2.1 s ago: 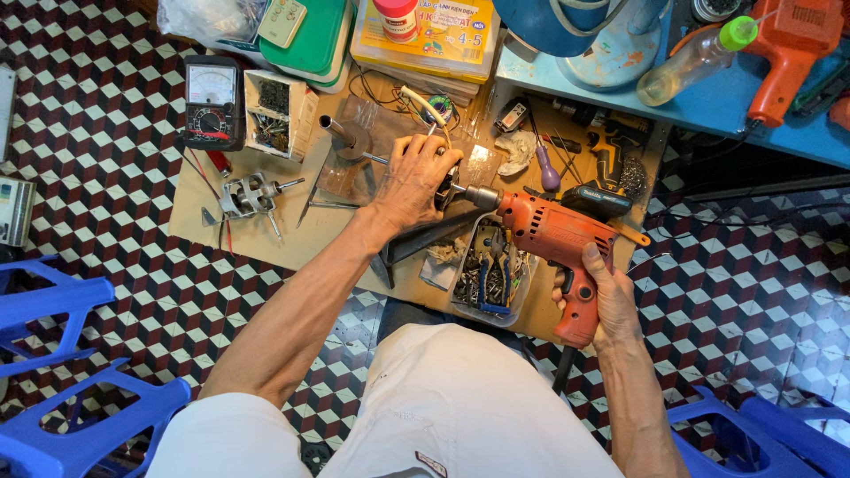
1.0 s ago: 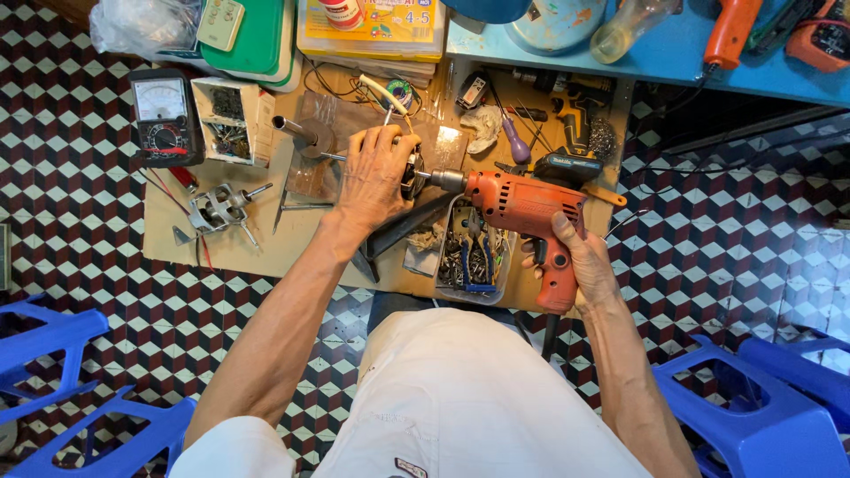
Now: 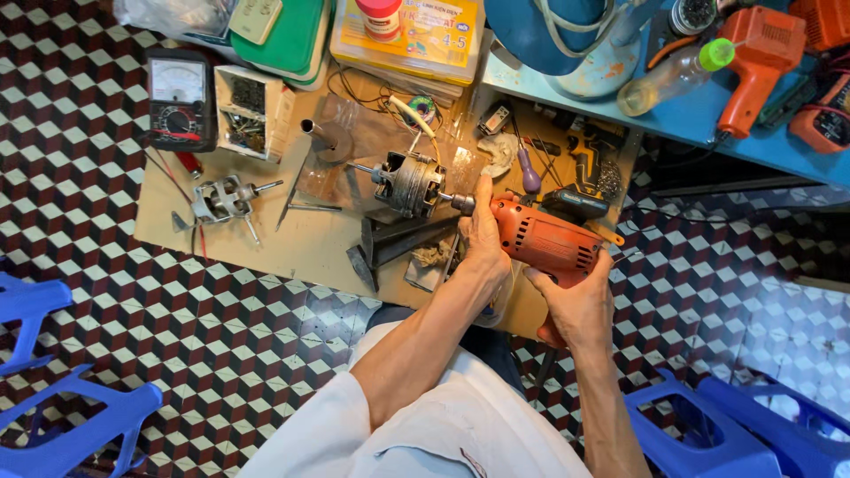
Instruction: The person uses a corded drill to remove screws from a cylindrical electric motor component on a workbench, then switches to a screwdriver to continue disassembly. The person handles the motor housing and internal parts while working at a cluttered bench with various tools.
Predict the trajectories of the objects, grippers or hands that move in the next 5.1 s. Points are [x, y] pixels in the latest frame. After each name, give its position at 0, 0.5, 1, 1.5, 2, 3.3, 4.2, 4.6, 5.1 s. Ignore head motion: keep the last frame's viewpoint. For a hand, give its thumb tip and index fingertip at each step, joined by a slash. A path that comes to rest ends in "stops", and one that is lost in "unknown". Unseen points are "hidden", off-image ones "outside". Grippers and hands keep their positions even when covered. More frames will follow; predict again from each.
orange corded drill: [545, 243] [528, 232] [537, 230] [545, 237] [546, 251] [497, 271] stops
cylindrical electric motor with wire lead: [410, 186] [410, 186] [410, 186] [410, 186] [410, 186] [402, 195] [398, 190] [390, 187] [391, 188]
left hand: [481, 176]/[485, 202] [479, 167]/[492, 181] [482, 161]/[489, 184] [492, 167]/[496, 187] [391, 264]/[400, 257] [363, 171]/[367, 174] [367, 166]/[374, 167] [360, 163]/[368, 164] [363, 158]/[365, 169]
right hand: [528, 270]/[591, 241] [581, 243]/[540, 246] [583, 245]/[548, 251] [595, 253]/[559, 255] [588, 256]/[561, 258] [459, 205]/[451, 225] [460, 198]/[457, 224] [451, 199]/[444, 217] [456, 195]/[448, 226]

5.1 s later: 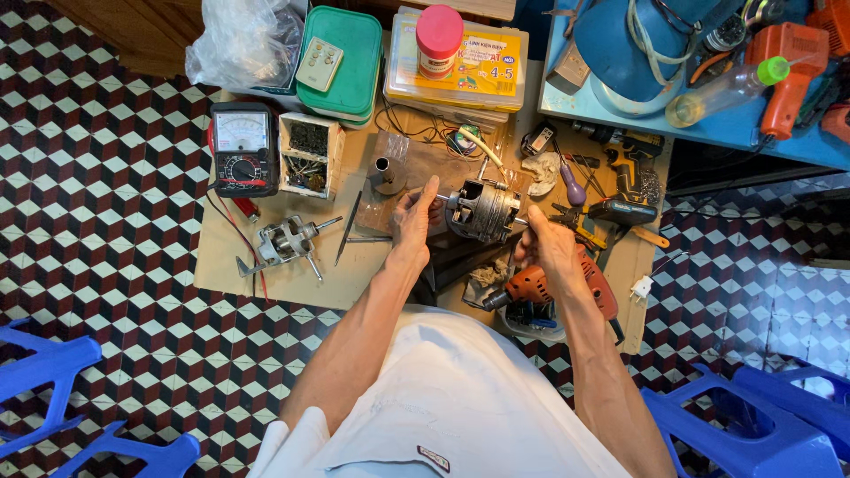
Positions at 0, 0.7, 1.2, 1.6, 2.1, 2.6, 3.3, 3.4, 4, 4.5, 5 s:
cylindrical electric motor with wire lead: [485, 211] [504, 215] [535, 220] [555, 217] [568, 222] [577, 227] [571, 229] [572, 228] [581, 188] [653, 77] [709, 83]
crumpled white rag: [541, 173] [541, 173] [541, 173] [541, 173] [541, 173] [541, 173] [541, 173] [541, 173] [541, 173] [549, 179] [556, 179]
left hand: [435, 182]/[433, 192] [484, 220]/[452, 173] [499, 252]/[519, 185] [500, 249]/[522, 187] [499, 255]/[522, 190] [497, 257]/[520, 191] [497, 256]/[522, 193] [498, 254]/[523, 190] [486, 250]/[509, 185] [513, 220]/[491, 143] [524, 224]/[521, 146]
right hand: [536, 211]/[529, 242] [533, 221]/[522, 234] [536, 213]/[537, 239] [538, 224]/[527, 246] [540, 221]/[533, 247] [535, 228]/[527, 248] [538, 219]/[539, 241] [538, 217]/[539, 239] [567, 208]/[566, 203] [552, 200]/[556, 200] [555, 193]/[561, 185]

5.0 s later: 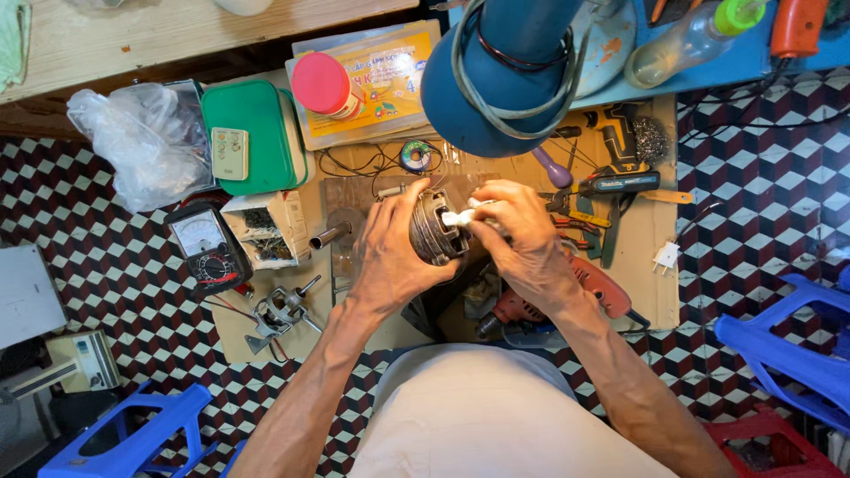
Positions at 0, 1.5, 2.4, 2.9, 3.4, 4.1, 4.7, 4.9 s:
cylindrical electric motor with wire lead: [429, 227] [432, 250] [436, 248] [441, 246] [435, 252] [438, 250] [433, 253] [399, 243]
crumpled white rag: [465, 215] [470, 260] [526, 183] stops
left hand: [456, 261]/[426, 178] [443, 296]/[441, 212] [445, 279]/[436, 207] [449, 272]/[443, 215] [450, 278]/[434, 214] [446, 279]/[436, 215] [447, 294]/[425, 208] [431, 269]/[378, 206]
right hand: [475, 225]/[479, 213] [473, 268]/[469, 246] [486, 232]/[480, 248] [489, 222]/[491, 255] [480, 234]/[484, 253] [480, 224]/[486, 260] [475, 240]/[472, 239] [499, 238]/[487, 240]

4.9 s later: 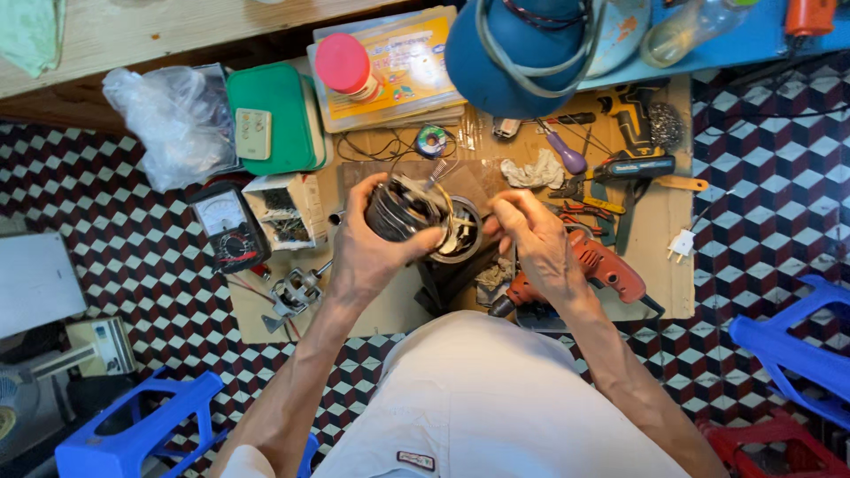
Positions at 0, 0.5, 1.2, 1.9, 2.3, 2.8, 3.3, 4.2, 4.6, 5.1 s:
cylindrical electric motor with wire lead: [404, 212] [377, 207] [393, 212] [404, 217] [408, 219] [412, 214] [413, 205] [409, 198] [402, 199] [414, 202]
left hand: [436, 237]/[382, 177] [348, 194]/[373, 187] [355, 195]/[386, 188] [381, 201]/[405, 201] [385, 214]/[404, 201] [396, 207]/[417, 198] [401, 212]/[401, 196] [395, 207]/[409, 189] [385, 203]/[404, 186] [408, 213]/[396, 196]
right hand: [501, 209]/[489, 214] [433, 265]/[444, 257] [448, 233]/[452, 260] [447, 253]/[462, 253] [473, 240]/[471, 265] [461, 251]/[475, 251] [482, 232]/[497, 267] [485, 238]/[479, 269] [478, 227]/[481, 266] [482, 225]/[490, 260]

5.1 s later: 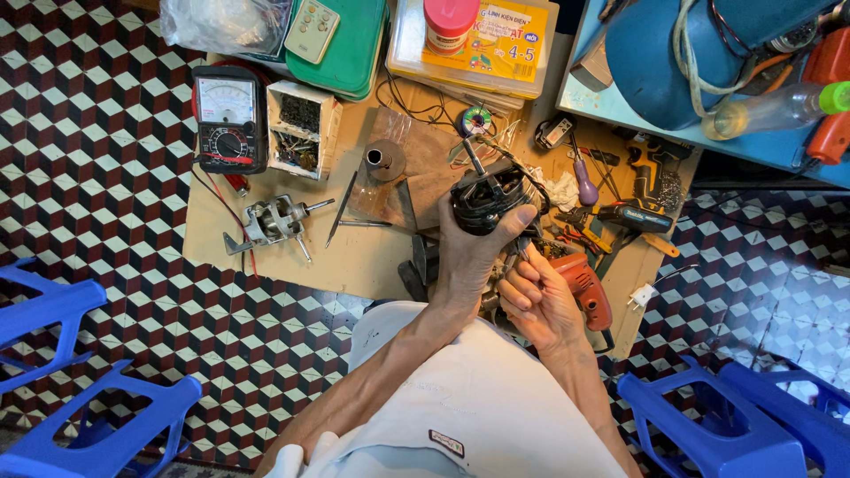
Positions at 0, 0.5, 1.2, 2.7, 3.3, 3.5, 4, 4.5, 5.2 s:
cylindrical electric motor with wire lead: [494, 200] [492, 204] [474, 203] [484, 236] [486, 234] [479, 227] [470, 216] stops
left hand: [523, 215]/[479, 188] [521, 222]/[480, 190] [459, 180]/[463, 180] [480, 267]/[527, 224] [488, 281]/[503, 216] [404, 220]/[393, 209] [414, 189]/[417, 187] [422, 175]/[419, 185] [418, 182]/[412, 191]
right hand: [537, 243]/[539, 279] [531, 258]/[511, 272] [512, 264]/[505, 281] [525, 249]/[513, 256] [530, 228]/[522, 260] [532, 238]/[518, 257] [524, 228]/[516, 253] [528, 223]/[523, 252] [523, 229]/[525, 261]

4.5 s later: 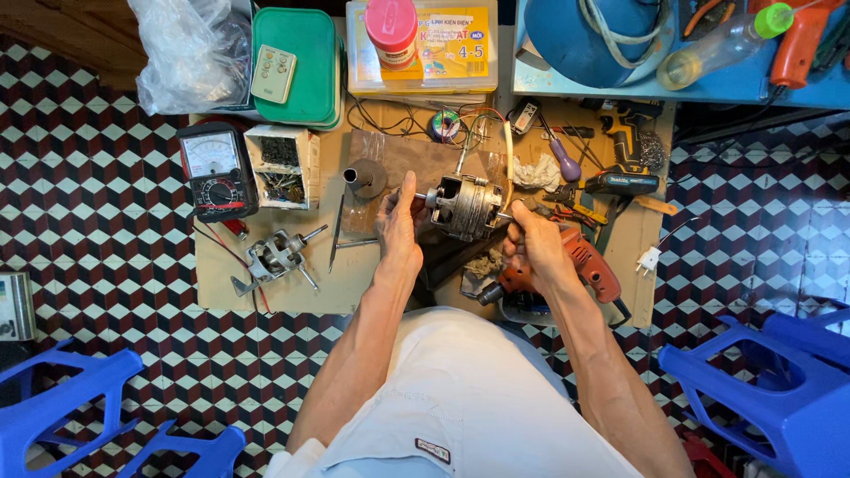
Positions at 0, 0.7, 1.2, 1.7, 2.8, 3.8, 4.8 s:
cylindrical electric motor with wire lead: [465, 207] [463, 212] [455, 202] [458, 197] [487, 197] stops
purple-handled screwdriver: [560, 154] [560, 154] [554, 155] [593, 151] [568, 216] [569, 219] [570, 209]
left hand: [409, 179]/[410, 190] [407, 186]/[404, 196] [409, 190]/[408, 190] [412, 177]/[410, 175] [517, 200]/[481, 167] [517, 196]/[480, 168] [513, 205]/[481, 168]
right hand: [518, 203]/[519, 232] [513, 209]/[522, 240] [561, 163]/[571, 164] [598, 157]/[605, 152] [580, 223]/[565, 212] [585, 216]/[565, 215] [571, 215]/[557, 204]

